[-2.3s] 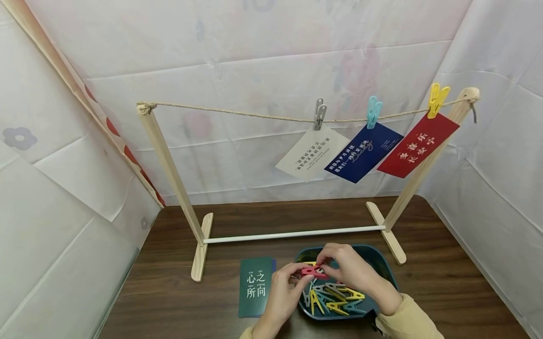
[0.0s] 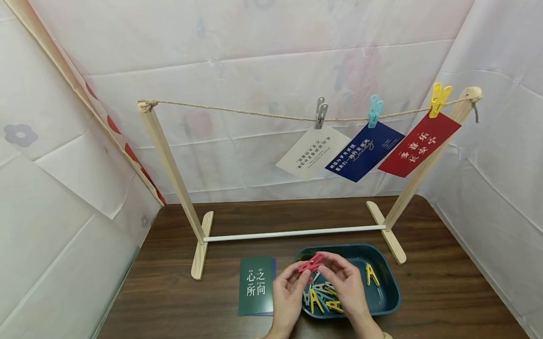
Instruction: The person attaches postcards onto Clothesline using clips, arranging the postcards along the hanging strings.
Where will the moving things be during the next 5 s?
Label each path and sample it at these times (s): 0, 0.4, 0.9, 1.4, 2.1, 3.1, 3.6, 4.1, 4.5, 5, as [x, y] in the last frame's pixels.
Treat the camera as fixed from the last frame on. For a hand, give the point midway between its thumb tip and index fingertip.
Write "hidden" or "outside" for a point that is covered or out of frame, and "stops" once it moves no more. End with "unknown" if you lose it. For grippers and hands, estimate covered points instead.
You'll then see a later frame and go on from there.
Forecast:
red clothespin: [311, 264] [312, 268] [320, 272] [322, 275] [323, 277] [322, 282] [322, 283] [322, 283] [323, 283] [323, 276]
left hand: [302, 269] [300, 275] [285, 278] [262, 283] [243, 287] [241, 293] [239, 296] [237, 293] [234, 289] [235, 283]
right hand: [313, 260] [317, 265] [323, 268] [325, 272] [325, 274] [324, 280] [324, 281] [324, 281] [324, 280] [321, 272]

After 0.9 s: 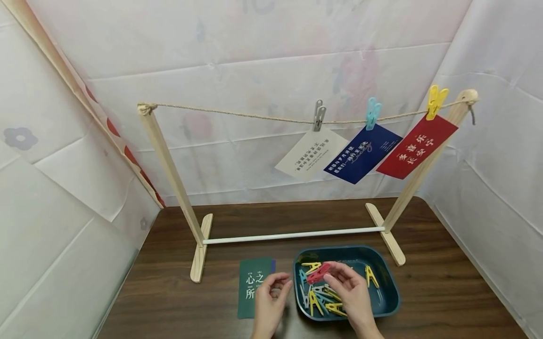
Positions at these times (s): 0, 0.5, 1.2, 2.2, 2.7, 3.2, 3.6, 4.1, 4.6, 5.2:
green postcard: [255, 287] [255, 287] [256, 288] [256, 287] [256, 287] [257, 287] [256, 286] [256, 279] [257, 268] [263, 253]
red clothespin: [319, 274] [321, 277] [322, 279] [321, 284] [321, 285] [322, 285] [322, 284] [322, 278] [319, 265] [317, 231]
left hand: [284, 280] [261, 285] [242, 290] [240, 295] [239, 299] [236, 296] [233, 292] [235, 285] [234, 275] [237, 262]
right hand: [323, 270] [324, 273] [325, 276] [323, 282] [323, 283] [323, 283] [324, 282] [320, 274] [319, 261] [315, 230]

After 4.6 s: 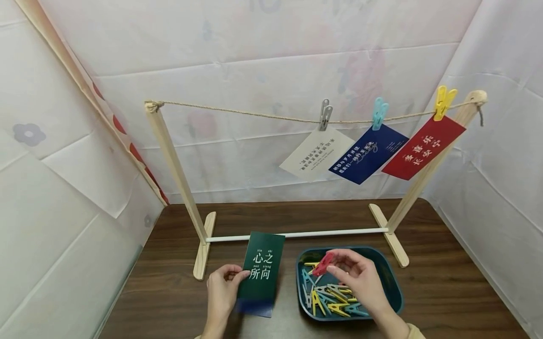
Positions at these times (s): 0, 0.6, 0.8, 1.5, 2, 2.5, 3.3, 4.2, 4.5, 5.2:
green postcard: [261, 266] [267, 252] [269, 246] [265, 220] [264, 201] [266, 183] [264, 163] [264, 152] [266, 150] [266, 148]
red clothespin: [323, 265] [321, 231] [319, 221] [308, 188] [300, 165] [297, 141] [291, 116] [281, 101] [277, 98] [269, 100]
left hand: [238, 273] [241, 261] [241, 255] [237, 229] [236, 210] [237, 191] [234, 170] [234, 157] [236, 155] [237, 153]
right hand: [323, 261] [320, 230] [317, 219] [305, 185] [297, 162] [294, 136] [286, 109] [275, 94] [268, 91] [261, 89]

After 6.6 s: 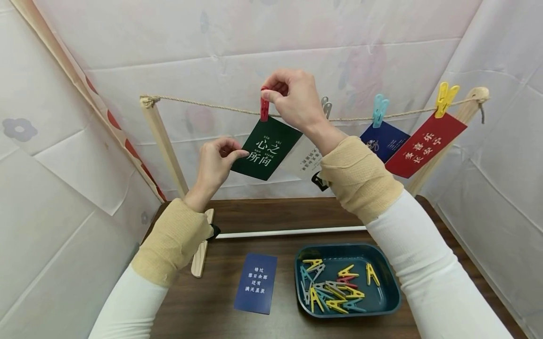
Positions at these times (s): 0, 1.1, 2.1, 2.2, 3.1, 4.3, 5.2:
left hand: [236, 150] [236, 151] [234, 149] [234, 148] [233, 150] [250, 203] [268, 243]
right hand: [255, 90] [254, 94] [255, 96] [255, 95] [269, 108] [294, 178] [310, 227]

